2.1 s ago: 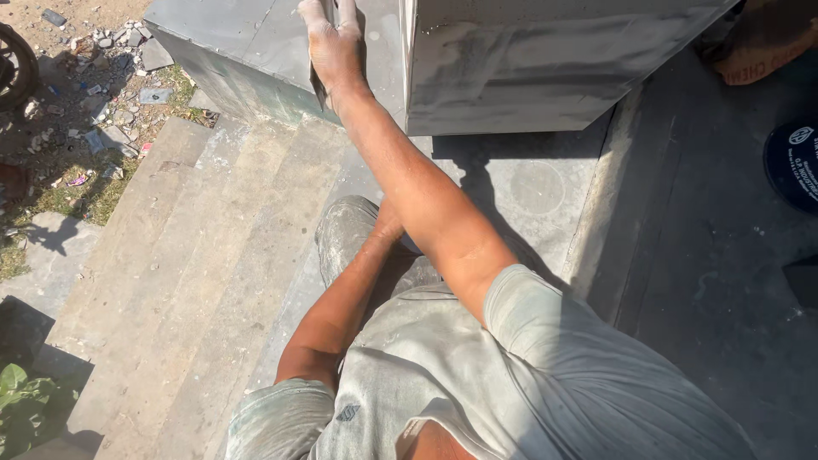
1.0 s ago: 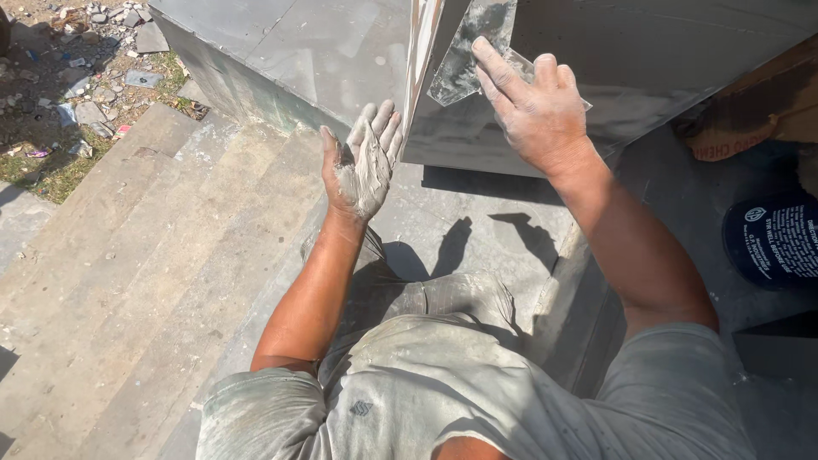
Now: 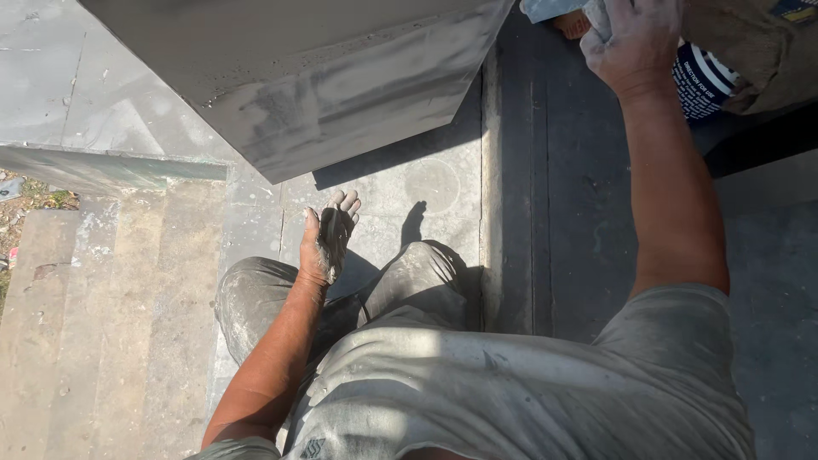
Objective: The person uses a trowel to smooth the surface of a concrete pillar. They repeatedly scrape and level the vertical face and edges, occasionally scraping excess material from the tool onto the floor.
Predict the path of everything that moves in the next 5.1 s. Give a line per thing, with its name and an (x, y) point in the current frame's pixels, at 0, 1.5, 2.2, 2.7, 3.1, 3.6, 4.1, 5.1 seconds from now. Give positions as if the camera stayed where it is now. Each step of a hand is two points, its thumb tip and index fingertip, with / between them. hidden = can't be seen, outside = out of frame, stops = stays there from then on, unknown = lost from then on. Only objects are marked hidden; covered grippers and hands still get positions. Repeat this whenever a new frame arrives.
T-shaped metal putty trowel: (560, 8) (358, 250) (349, 223) (368, 107) (91, 178) (253, 99) (512, 64) (287, 183)
left hand: (304, 201)/(344, 183) (211, 178)/(279, 130) (212, 178)/(223, 159) (120, 409)/(171, 386) (115, 329)/(153, 296) (347, 242)/(335, 207) (389, 217)/(373, 186) (59, 246)/(124, 157)
right hand: (597, 30)/outside (395, 272)/(357, 249) (385, 217)/(352, 192) (348, 53)/(396, 32) (71, 115)/(169, 79) (277, 117)/(254, 102) (543, 69)/(531, 47) (337, 203)/(301, 197)

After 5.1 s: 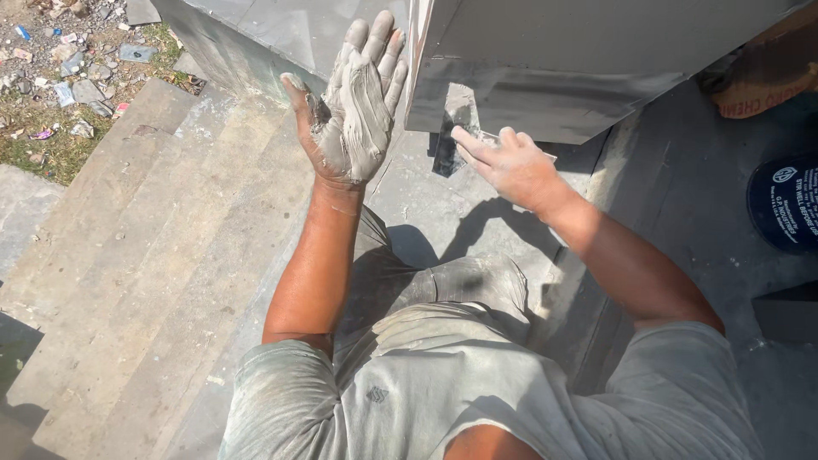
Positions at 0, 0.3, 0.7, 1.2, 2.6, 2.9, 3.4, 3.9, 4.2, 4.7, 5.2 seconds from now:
T-shaped metal putty trowel: (456, 128) (451, 20) (600, 50) (748, 92) (496, 190) (532, 198) (442, 221) (548, 128) (395, 85) (354, 143) (441, 164)
left hand: (291, 87)/(365, 41) (369, 168)/(422, 165) (431, 162)/(459, 179) (444, 165)/(473, 169) (455, 148)/(509, 160) (483, 161)/(511, 138) (403, 115)/(395, 101) (205, 271)/(213, 283) (191, 314)/(214, 307) (292, 157)/(347, 135) (319, 82)/(381, 53)
right hand: (488, 164)/(461, 145) (488, 35)/(472, 12) (613, 63)/(623, 40) (776, 116)/(804, 80) (507, 248)/(490, 221) (521, 243)/(536, 202) (468, 232)/(442, 205) (596, 96)/(625, 96) (417, 50)/(471, 63) (384, 187)/(356, 140) (467, 189)/(439, 178)

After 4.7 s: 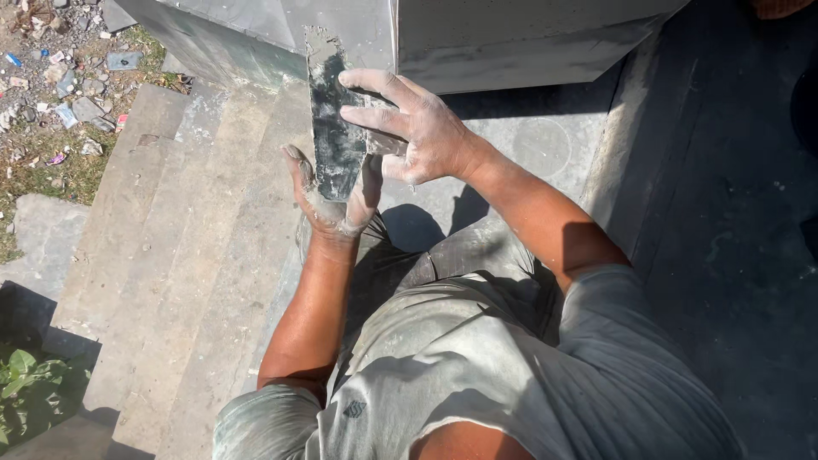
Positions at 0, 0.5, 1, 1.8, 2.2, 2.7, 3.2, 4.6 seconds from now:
T-shaped metal putty trowel: (343, 121) (442, 126) (423, 19) (728, 40) (552, 207) (524, 74) (481, 188) (372, 79)
left hand: (283, 147)/(337, 113) (295, 60)/(356, 13) (372, 134)/(404, 129) (421, 135)/(448, 136) (526, 129)/(557, 131) (396, 89)/(483, 79) (378, 82)/(441, 42) (242, 291)/(248, 282)
right hand: (383, 163)/(343, 119) (473, 150)/(442, 142) (459, 37)/(455, 19) (749, 62)/(771, 30) (581, 207)/(542, 185) (534, 136)/(536, 82) (509, 227)/(483, 194) (364, 52)/(418, 53)

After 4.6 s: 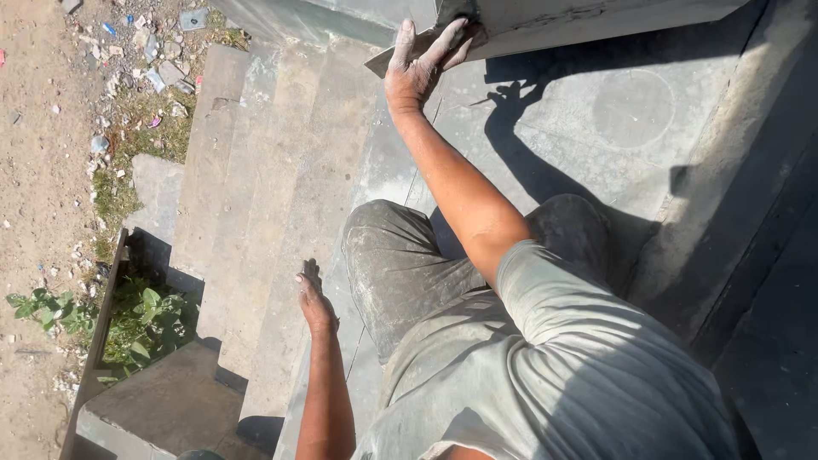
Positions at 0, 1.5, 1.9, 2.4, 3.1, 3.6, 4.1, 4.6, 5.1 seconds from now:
T-shaped metal putty trowel: (415, 45) (462, 6) outside outside (557, 155) (546, 131) (535, 156) (446, 238) (671, 69)
left hand: (296, 273)/(304, 258) (383, 124)/(435, 104) (433, 115)/(478, 112) (477, 112)/(518, 94) (449, 86)/(463, 45) (458, 96)/(533, 95) (441, 144)/(501, 63) (400, 124)/(394, 87) (354, 190)/(365, 164)
right hand: (403, 14)/(473, 3) (507, 24)/(491, 2) outside outside (566, 234)/(548, 183) (581, 186)/(570, 145) (547, 211)/(537, 155) (473, 232)/(447, 214) (705, 24)/(693, 17)

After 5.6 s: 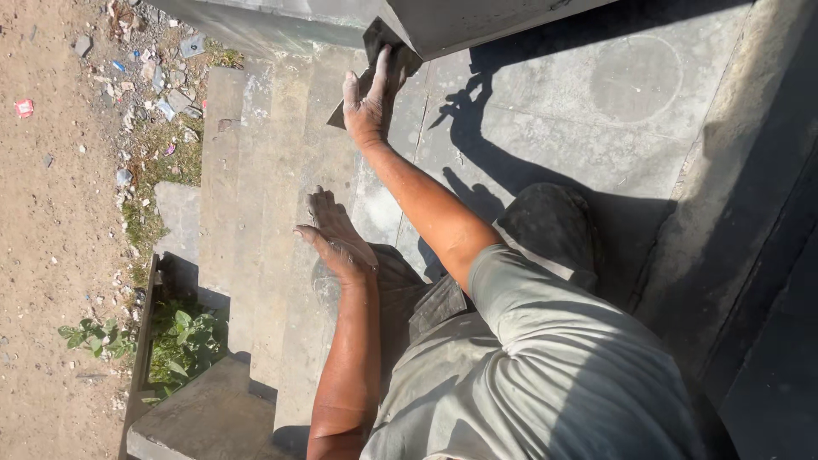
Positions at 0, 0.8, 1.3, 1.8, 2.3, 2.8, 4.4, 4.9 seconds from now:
T-shaped metal putty trowel: (377, 66) (449, 155) (441, 29) outside (703, 85) (531, 136) (555, 108) (477, 60)
left hand: (295, 229)/(310, 191) (261, 135)/(309, 66) (335, 134)/(380, 107) (395, 138)/(439, 129) (511, 121)/(556, 79) (413, 98)/(435, 52) (351, 128)/(350, 111) (301, 283)/(365, 244)
right hand: (341, 55)/(393, 17) (493, 162)/(457, 164) (495, 40)/(478, 25) outside (698, 144)/(704, 74) (544, 219)/(519, 175) (582, 101)/(552, 95) (454, 40)/(516, 16)

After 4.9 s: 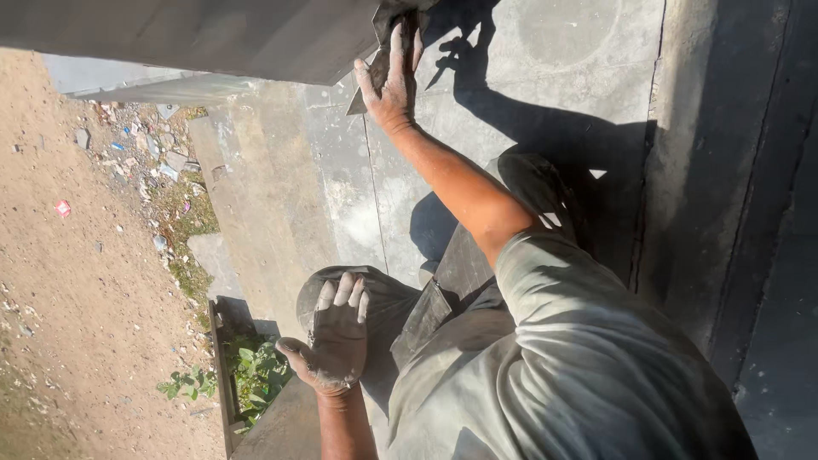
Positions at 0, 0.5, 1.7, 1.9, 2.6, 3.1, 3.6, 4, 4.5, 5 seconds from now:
T-shaped metal putty trowel: (381, 61) (275, 148) (438, 79) (478, 62) (377, 91) (414, 5) (481, 69) (544, 131) (355, 179) (394, 241)
left hand: (278, 342)/(335, 280) (276, 349)/(333, 290) (364, 203)/(389, 170) (371, 166)/(428, 119) (196, 262)/(211, 184) (288, 188)/(327, 143) (325, 185)/(361, 148) (421, 145)/(474, 90) (286, 175)/(341, 107) (303, 198)/(373, 135)
right hand: (349, 51)/(401, 1) (260, 159)/(257, 112) unknown

